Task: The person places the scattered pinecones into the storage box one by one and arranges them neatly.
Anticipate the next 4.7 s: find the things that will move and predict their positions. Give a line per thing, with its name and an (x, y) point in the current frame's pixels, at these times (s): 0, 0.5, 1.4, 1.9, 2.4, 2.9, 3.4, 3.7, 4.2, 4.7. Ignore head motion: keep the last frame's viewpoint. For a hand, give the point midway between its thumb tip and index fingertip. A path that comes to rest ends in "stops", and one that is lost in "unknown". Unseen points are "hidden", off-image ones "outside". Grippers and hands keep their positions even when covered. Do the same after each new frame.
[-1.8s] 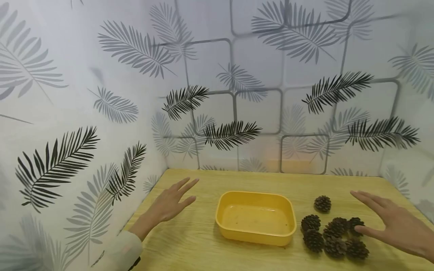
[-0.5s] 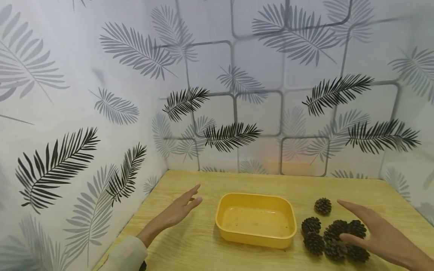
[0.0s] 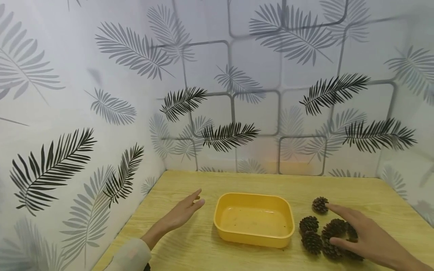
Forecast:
dark pinecone: (312, 242) (312, 242) (312, 242) (312, 242) (311, 243) (311, 243) (311, 240) (310, 239) (308, 234) (306, 230)
left hand: (205, 189) (207, 193) (214, 198) (216, 201) (218, 205) stops
right hand: (318, 214) (310, 223) (306, 233) (302, 236) (301, 237) (299, 237) (300, 231) (301, 229) (299, 221) (298, 215)

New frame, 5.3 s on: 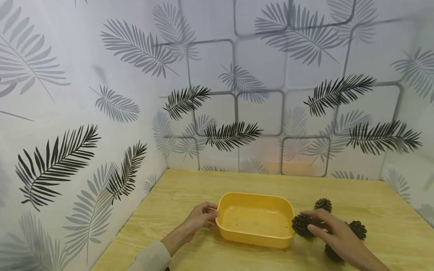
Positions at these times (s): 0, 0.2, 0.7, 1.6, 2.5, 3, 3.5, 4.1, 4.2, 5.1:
dark pinecone: (302, 225) (299, 224) (293, 218) (273, 206) (260, 198) (251, 196) (246, 196) (242, 197) (241, 199) (233, 208)
right hand: (297, 210) (294, 208) (288, 204) (270, 194) (259, 188) (250, 185) (247, 185) (243, 188) (241, 189) (233, 197)

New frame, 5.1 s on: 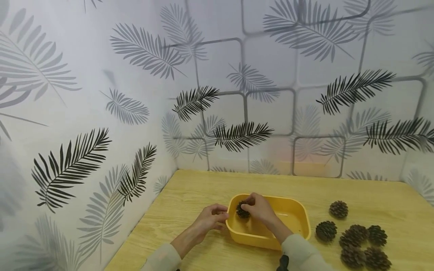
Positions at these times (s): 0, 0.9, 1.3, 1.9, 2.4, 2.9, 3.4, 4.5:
right hand: (243, 199) (243, 200) (246, 199) (249, 196) (246, 198) (256, 197) (265, 192) (276, 189)

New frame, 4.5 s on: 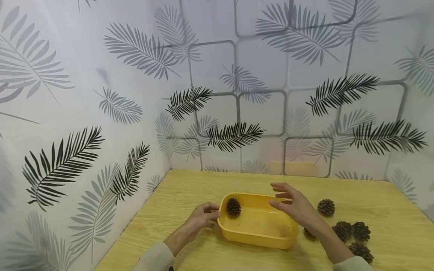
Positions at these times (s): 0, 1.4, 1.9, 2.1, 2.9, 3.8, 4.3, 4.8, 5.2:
dark pinecone: (310, 232) (310, 232) (310, 232) (310, 232) (310, 232) (311, 225) (309, 222) (308, 221) (307, 216)
right hand: (267, 187) (282, 190) (289, 192) (293, 194) (301, 201) (300, 208) (296, 209) (295, 209) (293, 204)

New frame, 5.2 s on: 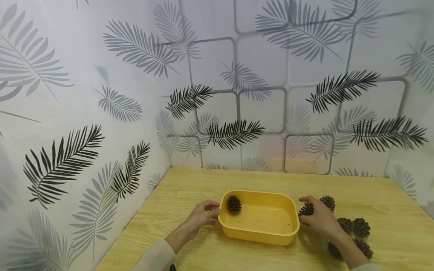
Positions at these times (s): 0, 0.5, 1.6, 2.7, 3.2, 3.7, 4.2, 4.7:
dark pinecone: (307, 213) (307, 207) (304, 199) (293, 193) (287, 192) (280, 191) (271, 193) (265, 196)
right hand: (293, 202) (293, 197) (291, 188) (284, 182) (278, 181) (273, 180) (266, 184) (260, 188)

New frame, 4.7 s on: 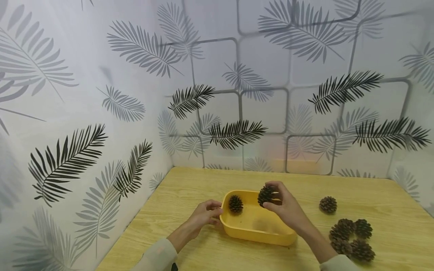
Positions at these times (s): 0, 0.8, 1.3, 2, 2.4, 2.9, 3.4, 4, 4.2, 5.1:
dark pinecone: (267, 196) (255, 202) (250, 205) (232, 219) (234, 220) (233, 217) stops
right hand: (261, 188) (248, 194) (244, 196) (241, 201) (239, 205) (239, 205) (240, 204) (245, 196) (248, 195) (276, 196)

